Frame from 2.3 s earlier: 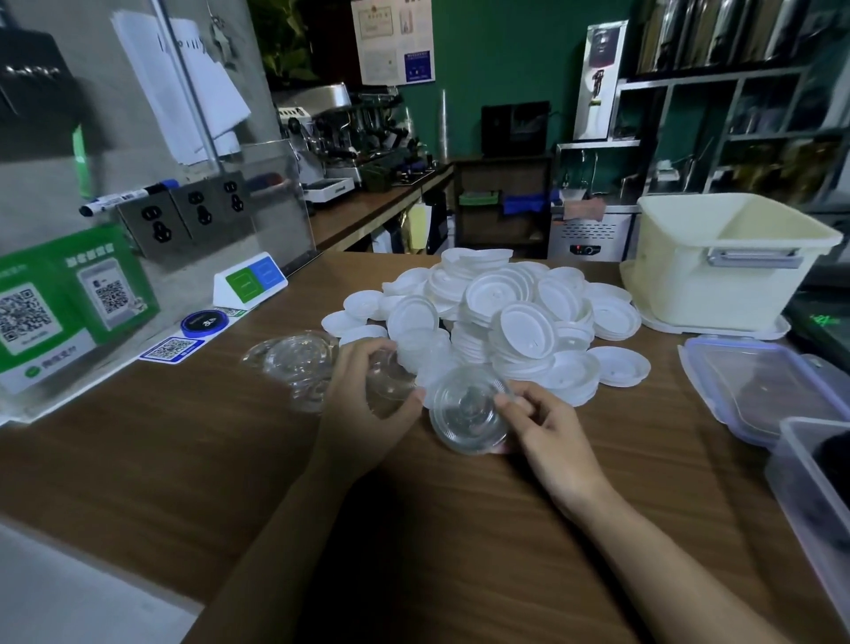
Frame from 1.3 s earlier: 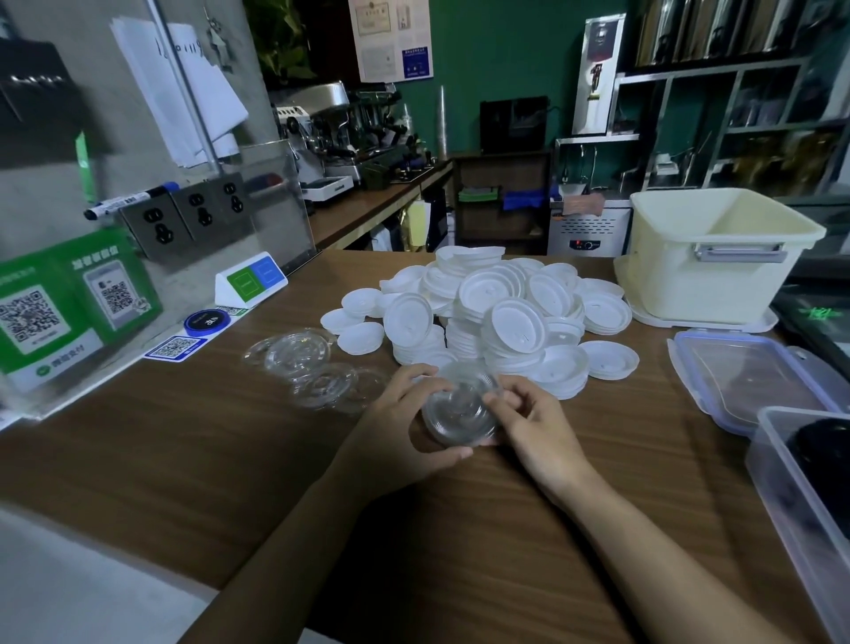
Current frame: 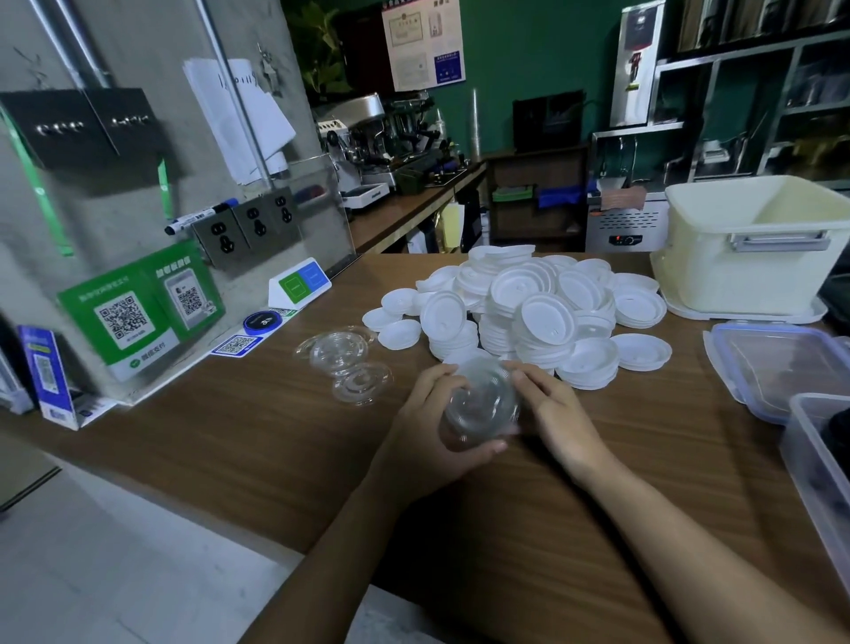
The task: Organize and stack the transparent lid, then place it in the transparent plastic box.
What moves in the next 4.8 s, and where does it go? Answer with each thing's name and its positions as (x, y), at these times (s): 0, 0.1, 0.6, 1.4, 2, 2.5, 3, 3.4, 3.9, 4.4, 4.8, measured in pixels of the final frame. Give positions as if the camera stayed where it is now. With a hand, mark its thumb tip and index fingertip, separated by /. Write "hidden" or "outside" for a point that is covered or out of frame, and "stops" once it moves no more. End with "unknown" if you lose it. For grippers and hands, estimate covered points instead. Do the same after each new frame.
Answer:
transparent lid: (361, 381) (361, 381) (361, 381) (471, 407) hidden hidden hidden hidden hidden hidden hidden
transparent lid: (339, 351) (339, 351) (339, 351) (339, 351) (339, 351) (346, 364) (405, 376) (447, 405) (472, 411) hidden hidden
left hand: (500, 445)/(469, 387) (496, 441)/(470, 383) (390, 383)/(365, 370) (472, 443)/(452, 402) (388, 381)/(376, 358) (376, 376)/(351, 367) (427, 399)/(396, 362) (463, 439)/(438, 380) (494, 442)/(465, 383) (405, 379)/(394, 347) (370, 353)/(342, 323)
right hand: (505, 372)/(493, 364) (498, 377)/(493, 367) (502, 387)/(496, 373) (509, 380)/(495, 365) (497, 388)/(498, 363) (499, 391)/(498, 365) (498, 388)/(497, 361) (496, 388)/(494, 363) (494, 387)/(489, 365) (503, 386)/(498, 368) (504, 384)/(498, 364)

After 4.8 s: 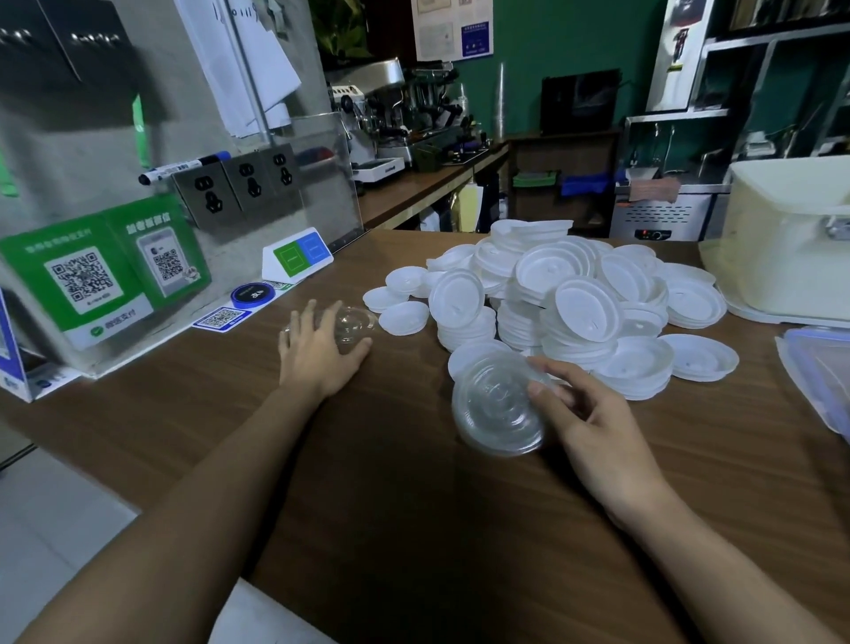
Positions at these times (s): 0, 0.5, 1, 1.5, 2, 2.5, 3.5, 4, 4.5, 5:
stack of transparent lids: (502, 404) (501, 405) (500, 404) (490, 414) (498, 407) (495, 408) (499, 404) (494, 406) (594, 479) (742, 520)
transparent lid: (349, 327) (356, 351) (408, 393) (486, 422) hidden hidden hidden hidden hidden hidden
transparent lid: (314, 336) (322, 346) (350, 379) (350, 379) (362, 374) (489, 413) hidden hidden hidden hidden
transparent lid: (328, 344) (333, 354) (346, 388) (346, 388) (346, 388) (346, 388) (400, 360) (491, 406) hidden hidden
left hand: (368, 338)/(338, 301) (373, 362)/(345, 334) (428, 413)/(404, 356) (491, 455)/(474, 370) (394, 386)/(348, 362) (496, 457)/(474, 367) (425, 373)/(399, 341) (502, 436)/(481, 366) (574, 496)/(548, 411) (715, 506)/(688, 449)
right hand: (529, 387)/(522, 362) (529, 386)/(522, 361) (526, 386)/(520, 355) (508, 396)/(506, 365) (523, 390)/(516, 360) (527, 380)/(514, 356) (528, 386)/(519, 354) (515, 392)/(518, 359) (637, 487)/(619, 415) (778, 507)/(762, 430)

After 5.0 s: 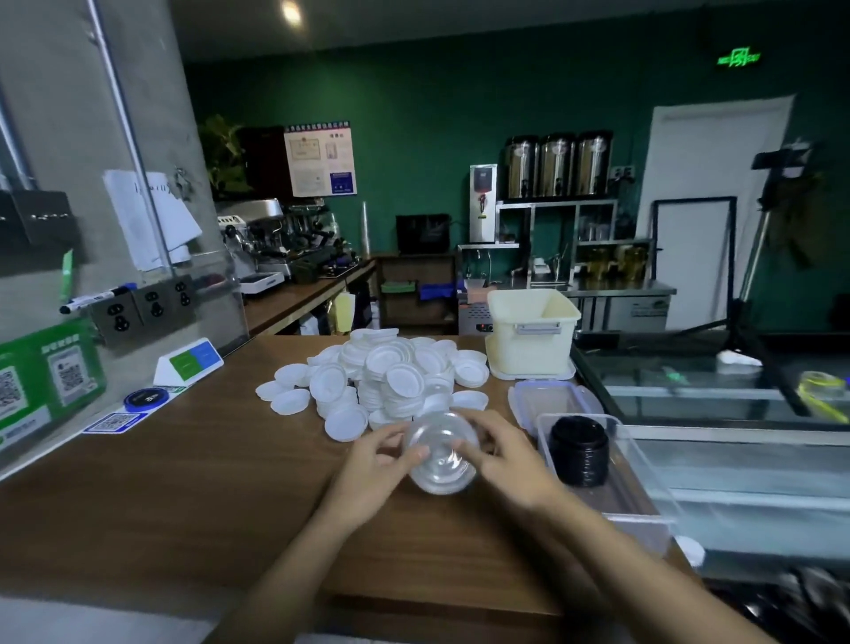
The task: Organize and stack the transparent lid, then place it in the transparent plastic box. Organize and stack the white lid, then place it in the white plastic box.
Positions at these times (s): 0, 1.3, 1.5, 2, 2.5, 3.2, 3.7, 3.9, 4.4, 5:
stack of transparent lids: (441, 451) (591, 490) (592, 497) (561, 503) (382, 484) (176, 447) (143, 425) stops
transparent plastic box: (604, 481) (604, 481) (604, 481) (552, 512) (348, 495) (145, 461) (111, 443) (106, 439) (110, 446) (110, 446)
stack of black lids: (579, 450) (579, 450) (579, 450) (519, 453) (314, 474) (104, 459) (68, 451) (63, 451) (77, 455) (77, 455)
left hand: (429, 447)/(423, 429) (588, 491)/(554, 487) (586, 488)/(565, 462) (501, 474)/(508, 478) (339, 508)/(342, 509) (132, 471)/(135, 473) (127, 435)/(130, 445) (152, 420)/(147, 416) (421, 361)/(427, 347) (525, 329)/(521, 303)
right hand: (448, 441)/(447, 415) (601, 481)/(597, 465) (601, 484)/(599, 460) (545, 511)/(572, 481) (396, 505)/(411, 464) (191, 456)/(213, 435) (170, 437)/(184, 416) (203, 428)/(219, 403) (453, 365)/(452, 349) (555, 323)/(553, 302)

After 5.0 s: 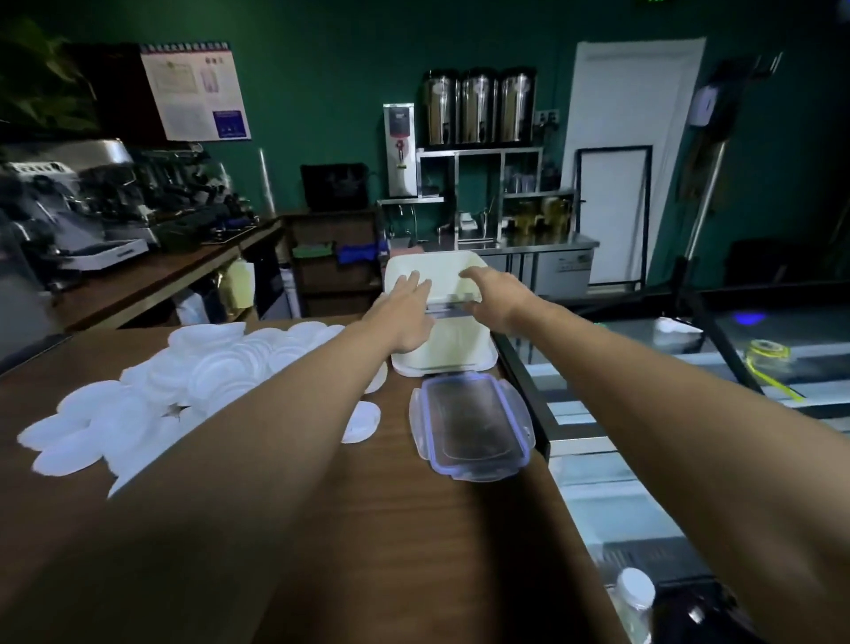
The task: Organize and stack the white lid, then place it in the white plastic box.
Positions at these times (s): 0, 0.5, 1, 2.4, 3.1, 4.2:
white plastic box: (438, 303) (447, 288) (445, 259) (545, 514) stops
small stack of white lids: (143, 490) (143, 490) (143, 490) (143, 490) (152, 486) (205, 524)
left hand: (428, 313)/(423, 275) (421, 338)/(417, 329) (413, 324)/(406, 281) outside/(170, 603) (171, 525)/(159, 492) (157, 509)/(179, 490)
right hand: (467, 302)/(465, 272) (470, 344)/(473, 330) (480, 318)/(484, 281) outside (192, 552)/(194, 524) (197, 522)/(210, 491)

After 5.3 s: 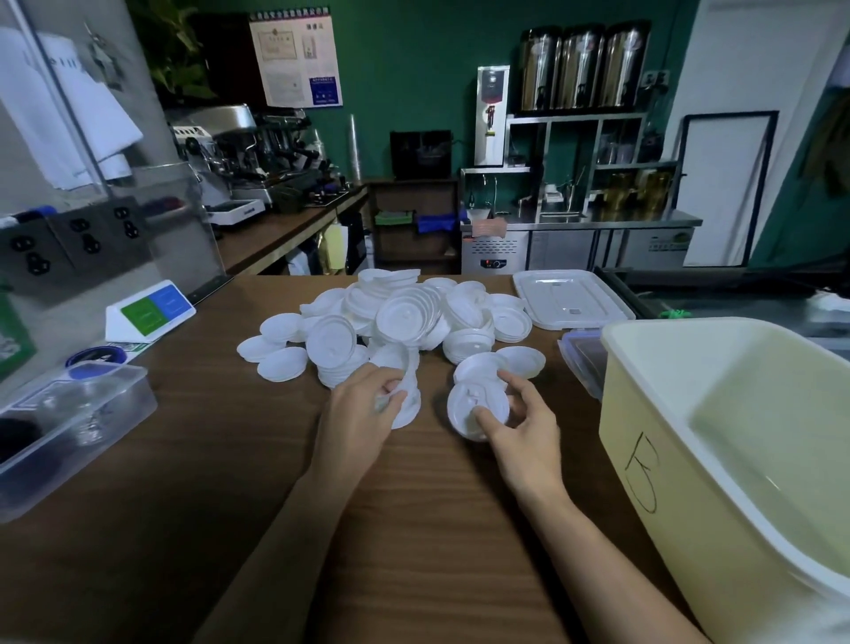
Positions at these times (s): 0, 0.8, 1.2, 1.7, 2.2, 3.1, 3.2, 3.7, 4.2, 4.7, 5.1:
small stack of white lids: (477, 409) (454, 416) (449, 415) (456, 417) (467, 411) (469, 412) (470, 412) (451, 414) (469, 413) stops
white lid: hidden hidden hidden (387, 384) (393, 386) (439, 396) (442, 401) (448, 412) hidden hidden hidden
left hand: (401, 395)/(400, 384) (421, 400)/(423, 377) (427, 402)/(424, 396) (390, 399)/(389, 381) (396, 408)/(404, 396) (418, 405)/(417, 378) (424, 407)/(418, 389) (430, 404)/(420, 387) (396, 409)/(400, 391) (393, 420)/(399, 400) (396, 414)/(396, 395)
right hand: (478, 411)/(494, 375) (476, 396)/(461, 378) (457, 398)/(454, 380) (471, 399)/(464, 378) (477, 395)/(466, 380) (476, 395)/(467, 379) (478, 389)/(470, 379) (458, 401)/(462, 378) (474, 394)/(476, 384) (475, 402)/(475, 384) (474, 402)/(473, 385)

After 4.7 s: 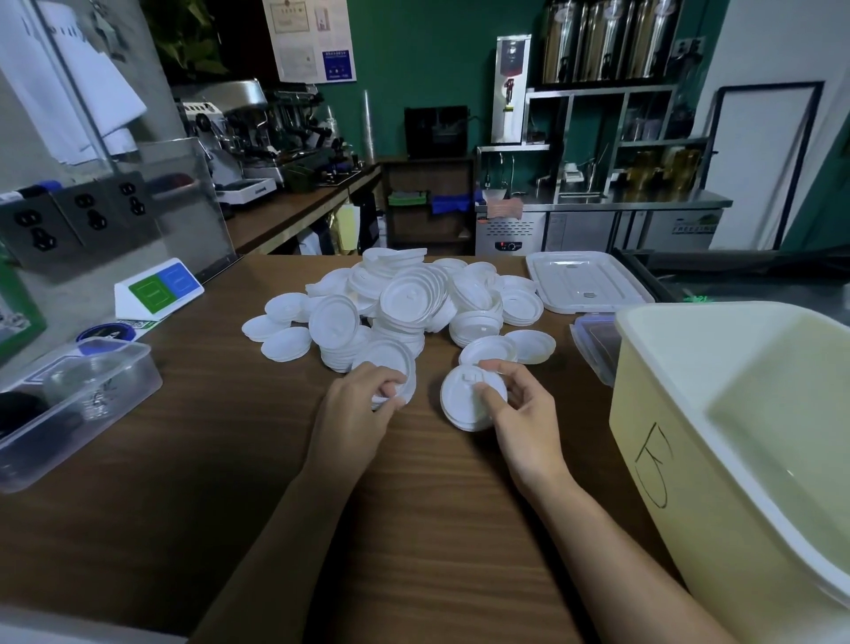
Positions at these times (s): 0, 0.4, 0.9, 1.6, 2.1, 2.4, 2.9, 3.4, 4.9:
small stack of white lids: (471, 397) (471, 398) (472, 395) (450, 406) (438, 396) (465, 385) (465, 393) stops
loose stack of white lids: (386, 374) (394, 380) (390, 386) (390, 386) (389, 385) (388, 385) (400, 391) (394, 394) (396, 387)
white lid: (385, 368) (391, 368) (419, 356) (450, 401) (438, 394) hidden hidden hidden hidden
white lid: hidden hidden hidden hidden hidden (388, 380) (405, 364) (433, 385) hidden
left hand: (395, 403)/(401, 383) (398, 396)/(397, 377) (409, 365)/(399, 338) (434, 394)/(434, 368) (421, 381)/(415, 356) (401, 399)/(402, 375) (401, 389)/(398, 364) (399, 374)/(405, 345) (398, 404)/(410, 383)
right hand: (478, 386)/(480, 368) (477, 386)/(477, 369) (481, 385)/(479, 362) (459, 388)/(457, 368) (445, 402)/(451, 364) (463, 391)/(474, 353) (471, 389)/(473, 358) (475, 378)/(467, 365) (475, 380)/(478, 362)

